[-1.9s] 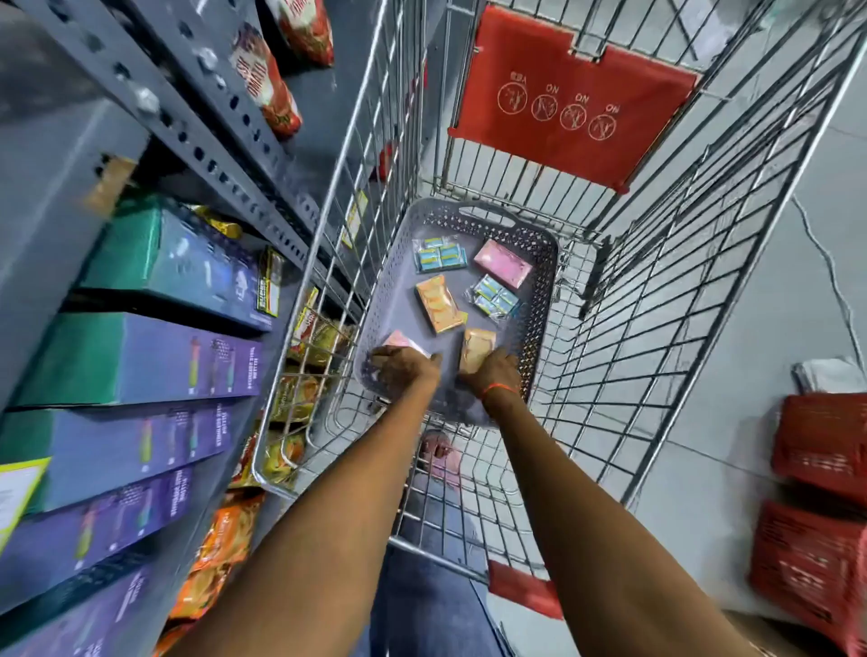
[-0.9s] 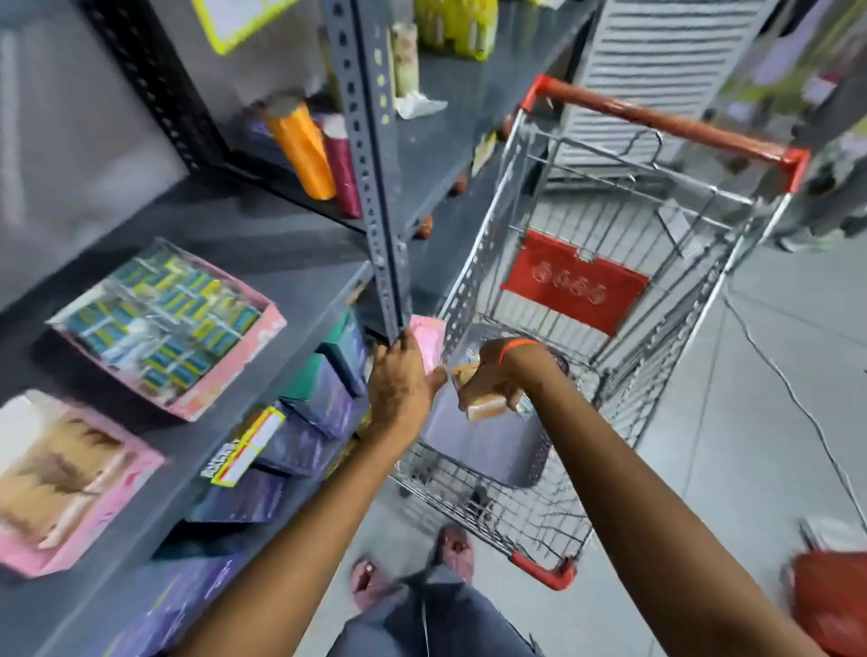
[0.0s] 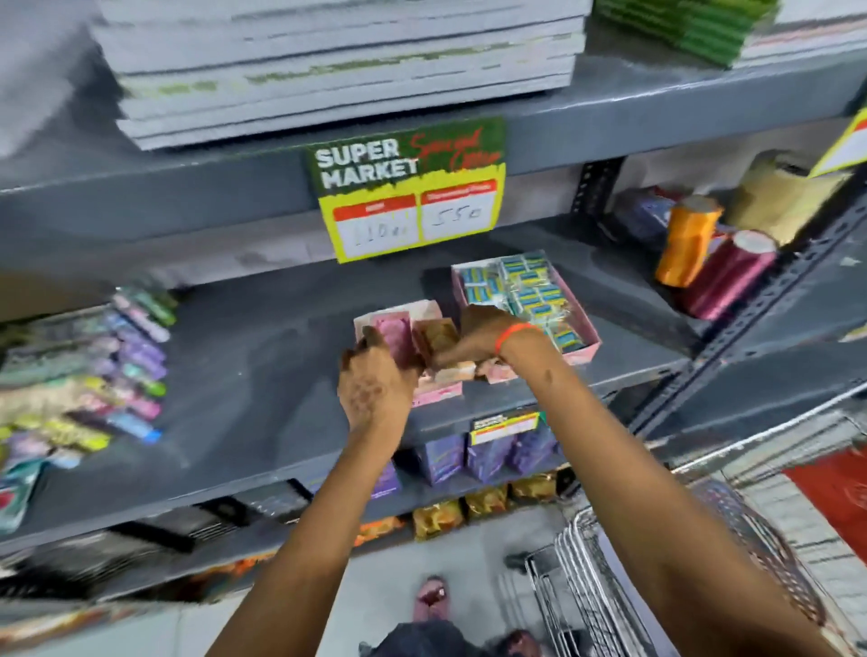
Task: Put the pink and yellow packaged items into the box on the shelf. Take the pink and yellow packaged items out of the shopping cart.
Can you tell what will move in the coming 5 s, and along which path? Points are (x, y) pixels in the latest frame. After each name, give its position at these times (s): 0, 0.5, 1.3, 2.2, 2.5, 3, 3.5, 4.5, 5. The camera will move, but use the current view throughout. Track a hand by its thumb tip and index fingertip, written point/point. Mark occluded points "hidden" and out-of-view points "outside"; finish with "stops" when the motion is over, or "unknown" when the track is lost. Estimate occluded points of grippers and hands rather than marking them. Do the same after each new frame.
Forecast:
pink packaged item: (394, 336) (385, 347) (389, 350) (390, 357) stops
yellow packaged item: (440, 347) (423, 342) (427, 343) (429, 356) stops
yellow packaged item: (685, 549) (685, 549) (685, 549) (685, 549) (685, 549) (685, 549) (684, 542) (786, 473) (582, 318)
pink packaged item: (757, 583) (757, 583) (757, 583) (757, 583) (757, 583) (757, 583) (760, 579) (825, 527) (651, 368)
left hand: (412, 362)/(377, 343) (406, 369)/(378, 348) (391, 376)/(378, 341) (660, 347)/(663, 339) (797, 463)/(797, 465) (709, 564)/(683, 523) (698, 577)/(662, 516) (812, 511)/(765, 438) (602, 340)/(547, 311)
right hand: (437, 357)/(468, 363) (427, 377)/(440, 348) (435, 368)/(440, 337) (701, 383)/(702, 377) (834, 518)/(855, 517) (757, 610)/(776, 615) (733, 597)/(778, 618) (819, 526)/(851, 546) (617, 367)/(665, 389)

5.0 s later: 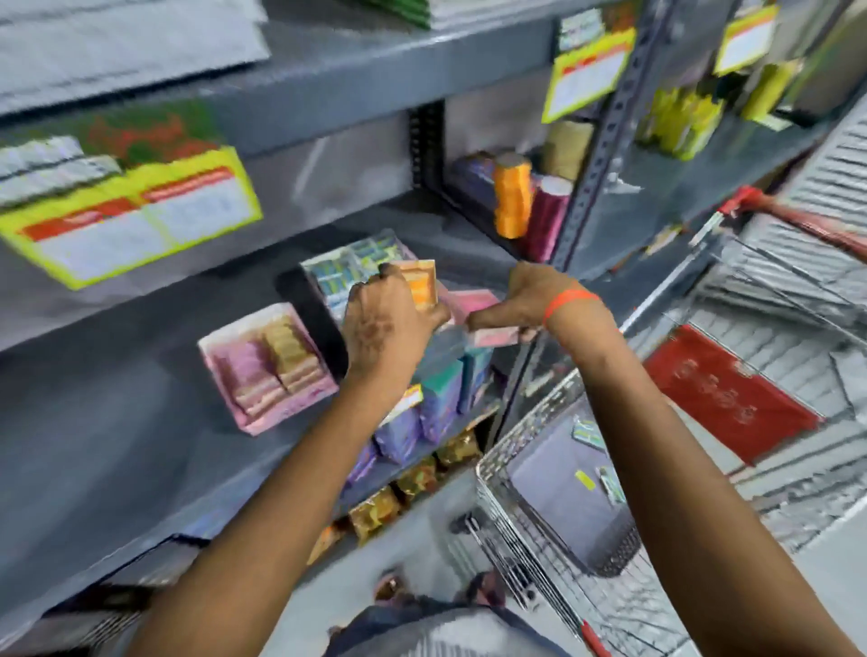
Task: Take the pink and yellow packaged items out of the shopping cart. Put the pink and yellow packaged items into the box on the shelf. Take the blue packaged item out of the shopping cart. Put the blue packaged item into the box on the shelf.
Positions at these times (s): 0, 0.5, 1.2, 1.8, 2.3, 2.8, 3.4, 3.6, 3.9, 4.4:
yellow packaged item: (419, 286) (238, 353) (245, 352) (242, 361) stops
pink packaged item: (481, 316) (277, 339) (280, 336) stops
blue striped packet: (588, 433) (588, 433) (588, 433) (588, 433) (588, 433) (599, 435) (611, 431) (629, 394) (583, 306) (373, 280)
blue striped packet: (611, 485) (611, 485) (611, 485) (611, 485) (611, 485) (614, 483) (621, 471) (637, 447) (608, 371) (440, 288)
left hand: (439, 302)/(387, 287) (260, 370)/(220, 359) (268, 381)/(233, 340) (421, 283)/(421, 280) (613, 390)/(618, 389) (586, 445)/(590, 415) (598, 439)/(596, 409) (616, 407)/(610, 369) (582, 328)/(557, 292) (399, 297)/(352, 267)
right hand: (455, 323)/(498, 331) (279, 353)/(318, 337) (303, 363)/(310, 340) (450, 305)/(459, 298) (635, 421)/(646, 424) (610, 490)/(634, 492) (614, 485)/(636, 481) (629, 461)/(655, 458) (616, 374)/(644, 364) (449, 305)/(455, 280)

